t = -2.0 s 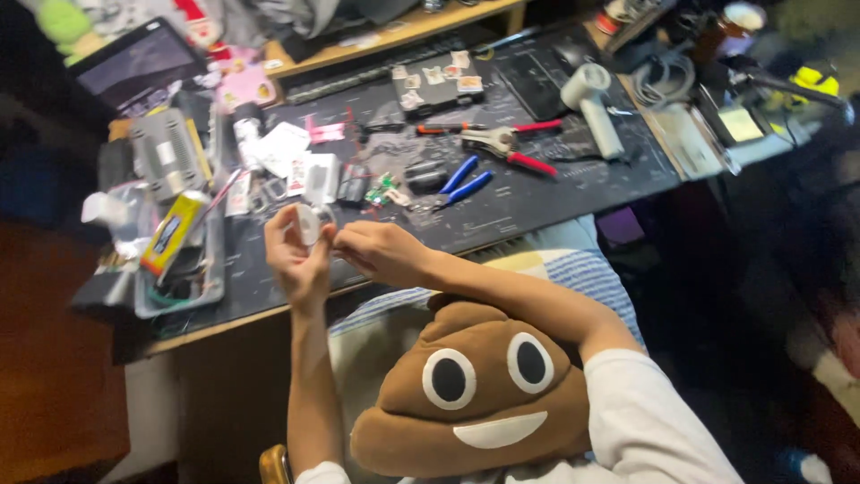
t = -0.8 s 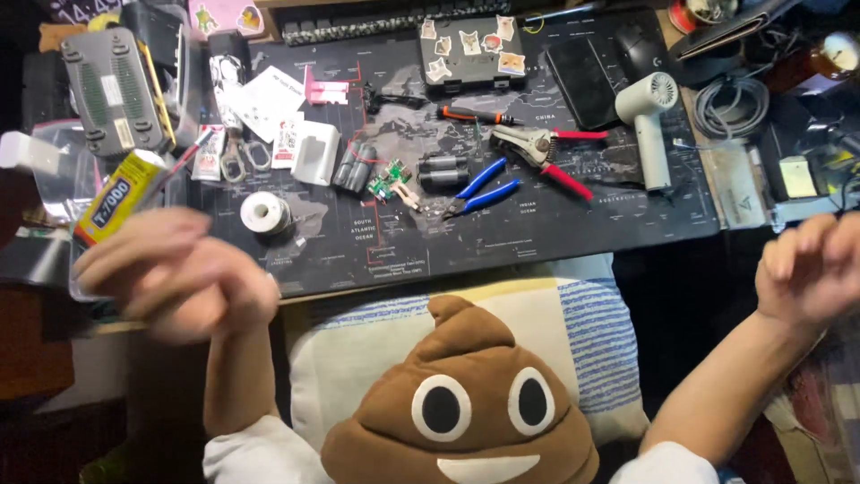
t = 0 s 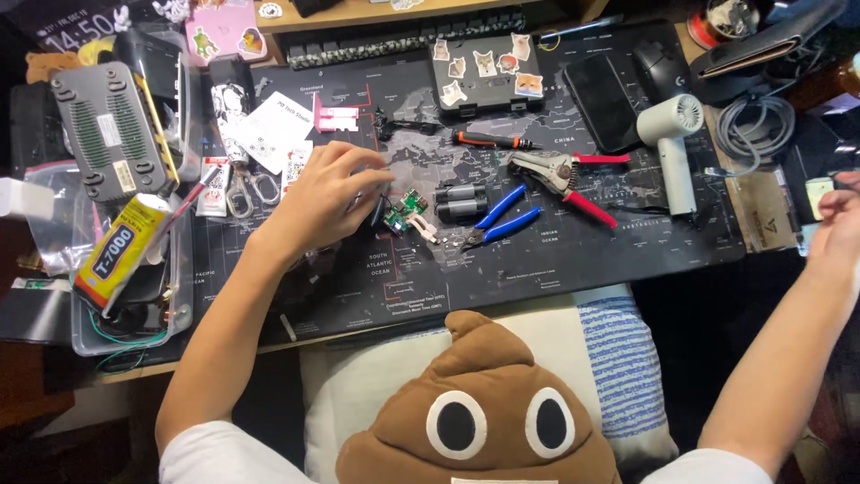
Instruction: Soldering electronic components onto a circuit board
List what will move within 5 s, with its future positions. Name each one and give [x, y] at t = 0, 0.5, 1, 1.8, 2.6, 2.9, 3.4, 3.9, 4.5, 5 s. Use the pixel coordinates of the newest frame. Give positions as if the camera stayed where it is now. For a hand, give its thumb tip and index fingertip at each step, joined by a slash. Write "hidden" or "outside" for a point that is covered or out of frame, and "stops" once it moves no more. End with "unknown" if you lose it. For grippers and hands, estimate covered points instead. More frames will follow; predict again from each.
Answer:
black soldering iron: hidden hidden [531, 215] [464, 231] [466, 222] [465, 217] [466, 209] [465, 204] [465, 198] [468, 194]
left hand: [376, 193]/[392, 180] [382, 201]/[373, 195] [378, 209]/[368, 207] [378, 205]/[367, 204] stops
right hand: [845, 187]/[845, 173] [846, 240]/[822, 239] [493, 208]/[501, 196] [425, 212]/[433, 220] [425, 204]/[429, 206] [424, 201]/[428, 204] [425, 198]/[427, 200] [422, 197]/[426, 197] stops

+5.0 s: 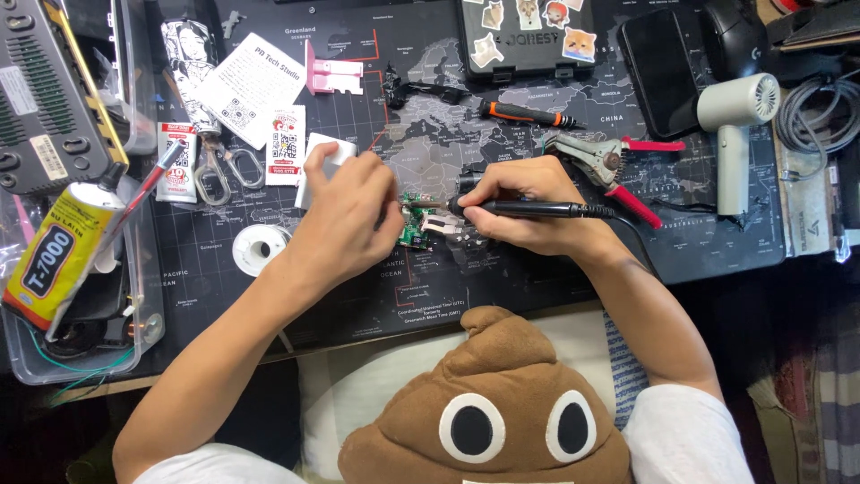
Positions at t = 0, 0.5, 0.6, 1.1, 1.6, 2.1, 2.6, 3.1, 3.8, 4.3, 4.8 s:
black soldering iron: [516, 208] [548, 187] [550, 182] [560, 179] [561, 181] [578, 178] [564, 228] [568, 235] [531, 265] [508, 276] [506, 268]
small green circuit board: [417, 221] [416, 222] [416, 222] [416, 222] [416, 222] [416, 225] [414, 188] [409, 183] [424, 203] stops
left hand: [391, 203]/[387, 202] [386, 201]/[384, 197] [384, 204]/[384, 198] [374, 195]/[375, 193] [375, 201]/[365, 201] [389, 227]/[383, 229] [389, 194]/[379, 198] [393, 199]/[385, 205] [407, 218]/[397, 229] [413, 217]/[404, 223] [412, 216]/[404, 223]
right hand: [466, 204]/[468, 205] [520, 177]/[522, 172] [527, 171]/[527, 168] [540, 167]/[539, 164] [534, 174]/[543, 166] [556, 169]/[564, 160] [546, 216]/[551, 213] [539, 215]/[549, 217] [497, 247]/[510, 261] [477, 264]/[483, 265] [474, 250]/[491, 263]

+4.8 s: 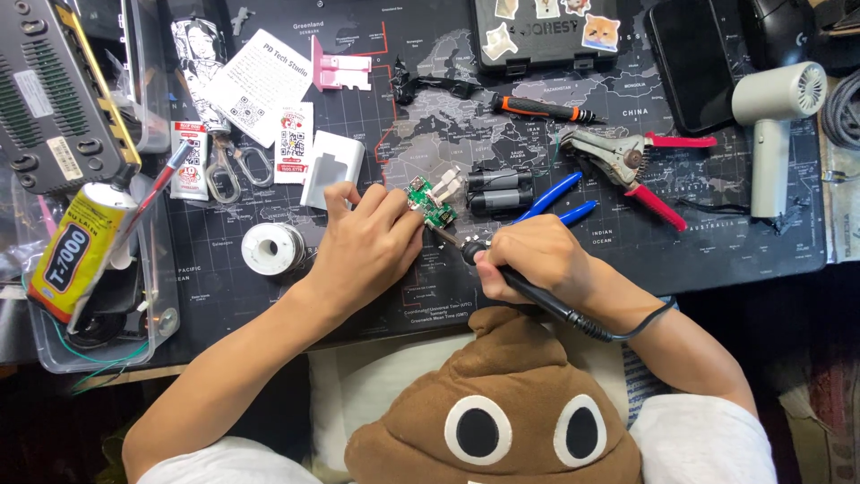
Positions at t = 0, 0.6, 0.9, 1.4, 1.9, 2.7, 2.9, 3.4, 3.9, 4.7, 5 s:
black soldering iron: [511, 277] [515, 275] [515, 274] [515, 275] [516, 277] [513, 282] [511, 284] [556, 292] [850, 279] outside outside
dark gray two-cell battery pack: hidden hidden hidden hidden hidden hidden hidden [390, 231] [392, 249] [386, 244] [354, 274]
left hand: [416, 219]/[408, 226] [417, 220]/[409, 229] [419, 220]/[407, 231] [418, 219]/[407, 232] [418, 220]/[405, 232] [421, 219]/[411, 228] [421, 220]/[412, 226] [411, 214]/[408, 214] [415, 251]/[420, 243] [384, 259]/[352, 226] [355, 277]/[325, 260]
right hand: [476, 258]/[495, 270] [483, 260]/[499, 271] [482, 261]/[497, 271] [481, 266]/[496, 272] [481, 265]/[496, 271] [476, 270]/[500, 278] [475, 273]/[499, 280] [529, 295]/[523, 286] [845, 273]/[843, 252] outside outside

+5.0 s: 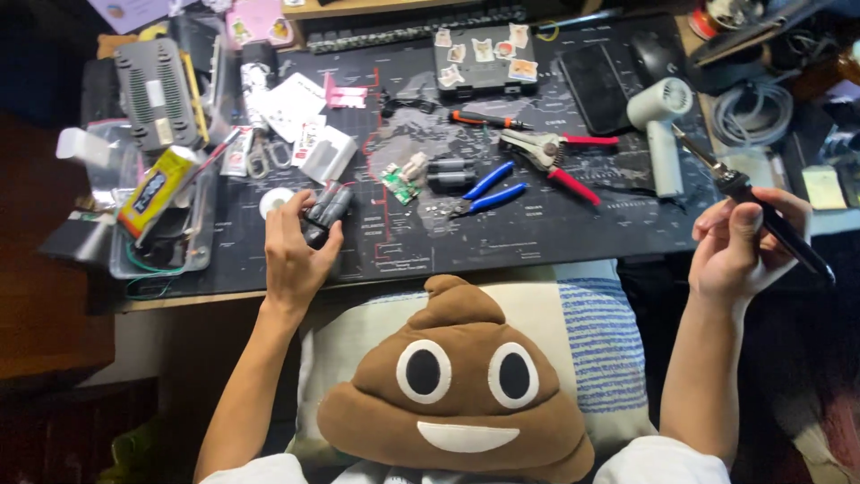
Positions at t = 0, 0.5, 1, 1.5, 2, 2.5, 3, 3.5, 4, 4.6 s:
black soldering iron: [755, 206] [723, 186] [706, 191] [738, 193] [740, 197] [736, 194] [735, 197] [734, 195] [758, 212] outside
dark gray two-cell battery pack: [328, 207] [309, 87] [481, 38] [607, 30] [597, 37] [606, 33] stops
left hand: [333, 220]/[310, 196] [311, 110]/[283, 63] [472, 45]/[475, 11] [596, 36]/[608, 6] [581, 44]/[596, 15] [585, 26]/[576, 28] [555, 29]/[557, 32] [540, 43]/[558, 49] [562, 40]/[557, 33] [495, 8]/[484, 24]
right hand: [751, 209]/[759, 200] [720, 187]/[728, 180] [692, 189]/[697, 186] [720, 192]/[728, 188] [714, 191]/[718, 183] [712, 188]/[716, 180] [711, 189]/[712, 182] [710, 188]/[711, 180] [731, 199]/[732, 194] outside

